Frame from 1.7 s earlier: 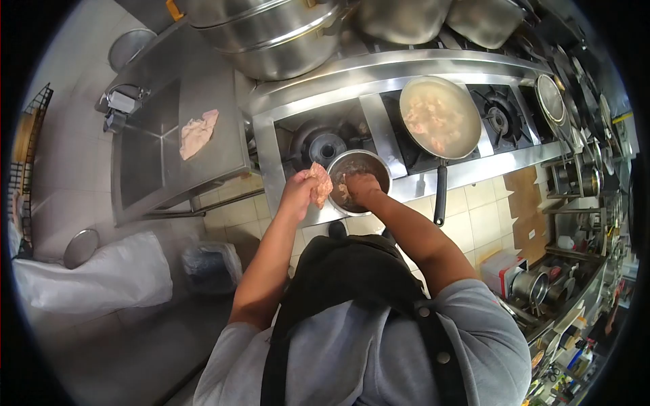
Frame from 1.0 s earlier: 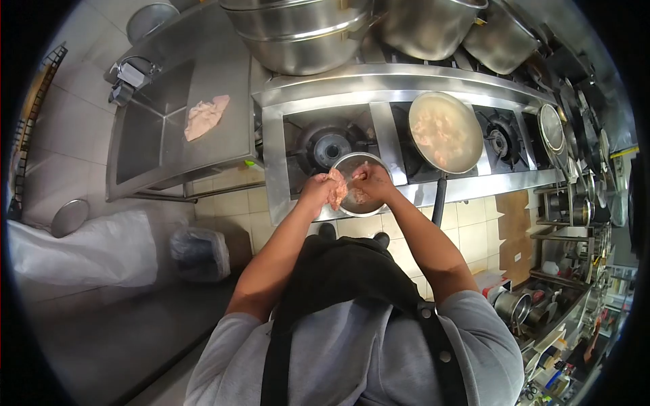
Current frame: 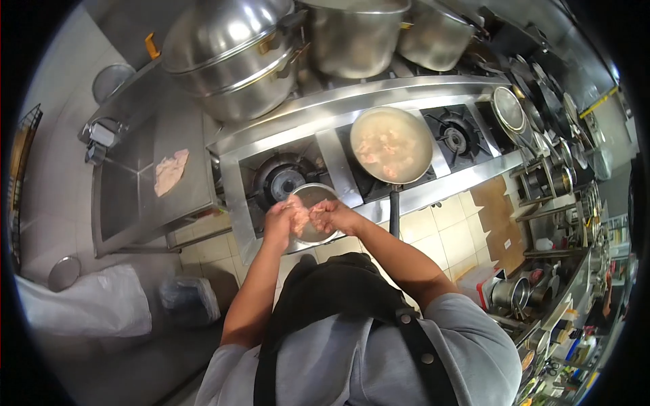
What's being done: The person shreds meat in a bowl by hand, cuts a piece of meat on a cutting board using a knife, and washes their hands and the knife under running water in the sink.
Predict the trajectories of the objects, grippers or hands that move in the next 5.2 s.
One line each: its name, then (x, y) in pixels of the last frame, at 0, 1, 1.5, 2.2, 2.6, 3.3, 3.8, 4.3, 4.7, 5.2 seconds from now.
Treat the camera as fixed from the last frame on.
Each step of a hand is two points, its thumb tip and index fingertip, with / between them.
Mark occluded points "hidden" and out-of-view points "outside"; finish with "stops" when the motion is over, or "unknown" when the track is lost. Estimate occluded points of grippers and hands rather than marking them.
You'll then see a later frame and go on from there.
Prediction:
large raw meat piece: (297, 214) (289, 216) (289, 220) (291, 224) (290, 225) (280, 223) (284, 227) (277, 229) (279, 228) (272, 229)
small raw meat piece: (319, 216) (402, 157) hidden hidden hidden hidden hidden hidden hidden hidden
small raw meat piece: (320, 223) (320, 223) (316, 210) hidden hidden (311, 218) (305, 213) (314, 207) (324, 201) (339, 192)
left hand: (295, 206)/(296, 202) (283, 206)/(285, 203) (284, 209)/(286, 206) (285, 214)/(288, 213) (285, 213)/(287, 212) (272, 211)/(277, 210) (276, 214)/(281, 213) (271, 217)/(276, 216) (272, 217)/(277, 215) (264, 217)/(272, 216)
right hand: (313, 212)/(311, 211) (398, 162)/(398, 157) (311, 214)/(316, 212) (311, 224)/(309, 221) (309, 225)/(311, 223) (305, 209)/(302, 206) (303, 225)/(302, 221) (306, 223)/(306, 218) (305, 218)/(305, 216) (343, 174)/(341, 185)

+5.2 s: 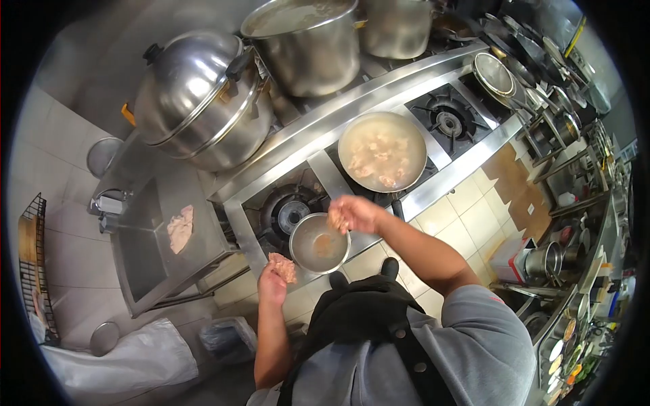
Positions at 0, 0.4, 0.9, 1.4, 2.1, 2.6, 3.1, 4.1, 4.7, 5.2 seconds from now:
large raw meat piece: (282, 268) (287, 269) (306, 271) (339, 237) (456, 274) (505, 400) outside hidden hidden outside
small raw meat piece: (336, 218) (387, 130) hidden hidden hidden hidden hidden hidden hidden hidden
left hand: (272, 258)/(279, 255) (276, 260)/(281, 255) (295, 263)/(300, 258) (332, 232)/(332, 231) (457, 275)/(462, 267) (509, 400)/(513, 397) outside unknown
right hand: (333, 203)/(334, 214) (388, 126)/(388, 128) (391, 116)/(395, 120) (376, 218)/(373, 217) (482, 351)/(479, 346) outside outside outside outside outside

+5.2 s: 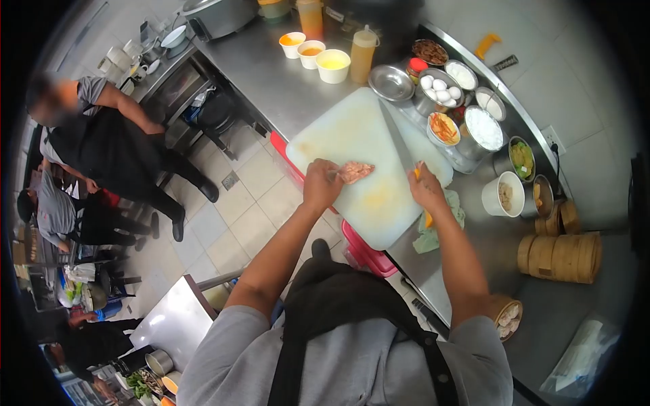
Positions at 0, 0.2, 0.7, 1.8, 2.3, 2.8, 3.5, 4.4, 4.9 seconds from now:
large raw meat piece: (354, 172) (352, 172) (355, 169) (334, 166) (266, 274) (250, 373) outside outside outside
cut chunk of raw meat: hidden hidden (365, 170) (365, 170) (348, 195) (326, 229) (238, 359) (216, 364) outside
chef's knife with orange handle: (405, 157) (369, 173) (364, 185) (382, 144) (393, 147) stops
left hand: (337, 172)/(334, 167) (347, 175)/(346, 171) (350, 174)/(348, 171) (339, 168)/(335, 165) (267, 266)/(264, 265) (242, 372)/(240, 367) outside outside outside
right hand: (409, 172)/(416, 166) (386, 192)/(393, 190) (379, 208)/(383, 205) (401, 161)/(410, 152) (352, 173)/(358, 165) (322, 215)/(320, 220) (212, 353)/(227, 355) (193, 362)/(206, 362) outside

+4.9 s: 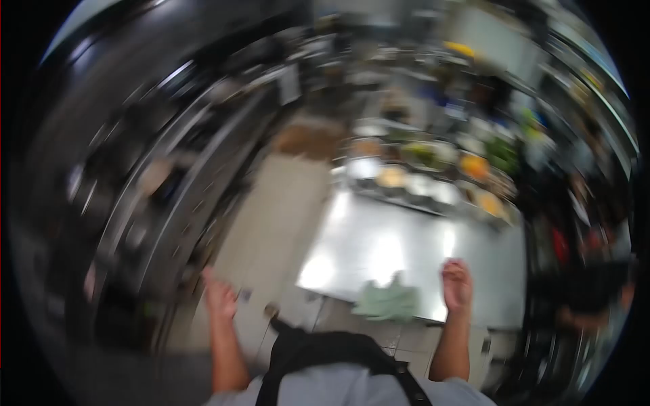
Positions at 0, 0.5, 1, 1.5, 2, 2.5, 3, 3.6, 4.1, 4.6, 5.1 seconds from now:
large raw meat piece: (222, 293) (157, 287) (121, 280) (117, 258) (134, 251) hidden hidden hidden hidden hidden hidden
cut chunk of raw meat: (454, 272) (239, 215) (166, 171) (138, 172) hidden hidden hidden hidden hidden hidden hidden
left hand: (204, 269)/(216, 283) (133, 275)/(142, 286) (112, 276)/(118, 279) (118, 256)/(116, 257) (130, 250)/(130, 252) (153, 221)/(153, 223) (202, 240)/(203, 247) (240, 262)/(241, 266) (323, 304)/(321, 309) (364, 301)/(364, 306) (394, 335)/(402, 328)
right hand: (461, 260)/(456, 260) (242, 195)/(235, 204) (166, 166)/(166, 171) (139, 171)/(139, 172) (128, 184)/(126, 183) (157, 228)/(155, 235) (145, 180)/(142, 183) (130, 210)/(128, 211) (193, 282)/(191, 283) (249, 374)/(246, 375) outside

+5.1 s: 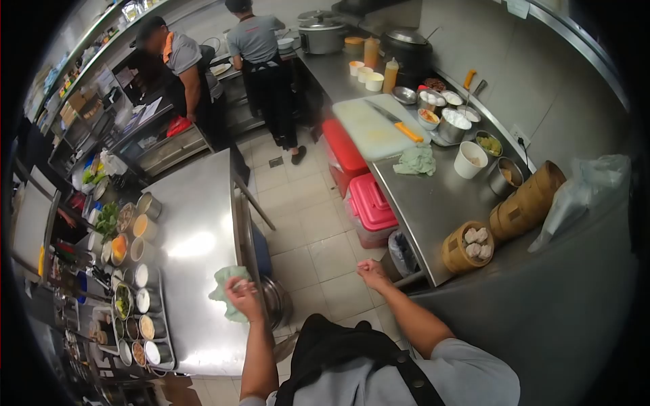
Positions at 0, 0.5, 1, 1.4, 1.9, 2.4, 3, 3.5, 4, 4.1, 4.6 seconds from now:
chef's knife with orange handle: (395, 122) (395, 122) (395, 122) (390, 116) (394, 120) (412, 176) (331, 398) outside outside outside hidden
left hand: (242, 280)/(234, 276) (198, 266)/(189, 268) (191, 217)/(183, 217) (263, 140)/(254, 136) (333, 102)/(329, 98) (361, 95)/(360, 93) (450, 320)/(466, 315) outside unknown
right hand: (357, 268)/(360, 265) (372, 198)/(377, 195) (390, 147)/(389, 150) (402, 118)/(405, 115) (399, 124)/(407, 124) (404, 187)/(414, 194) (295, 394)/(295, 403) outside outside outside unknown

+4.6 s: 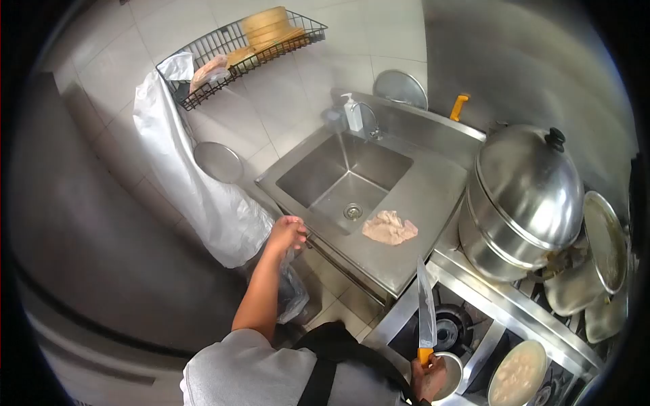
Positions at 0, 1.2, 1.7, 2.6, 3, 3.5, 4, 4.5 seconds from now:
chef's knife with orange handle: (427, 317) (415, 184) (409, 166) (409, 166) (409, 166) (417, 178) (342, 143) (339, 141)
left hand: (300, 219)/(300, 218) (358, 132)/(362, 135) (346, 129)/(355, 130) (353, 128)/(357, 130) (360, 138)/(364, 131) (360, 179)/(362, 182) (349, 150)/(349, 154) (346, 145)/(344, 148)
right hand: (420, 360)/(431, 359) (412, 199)/(422, 202) (353, 122)/(350, 126) (354, 128)/(353, 128) (363, 166)/(368, 165) (416, 200)/(426, 200) (352, 158)/(357, 156) (350, 134)/(354, 133)

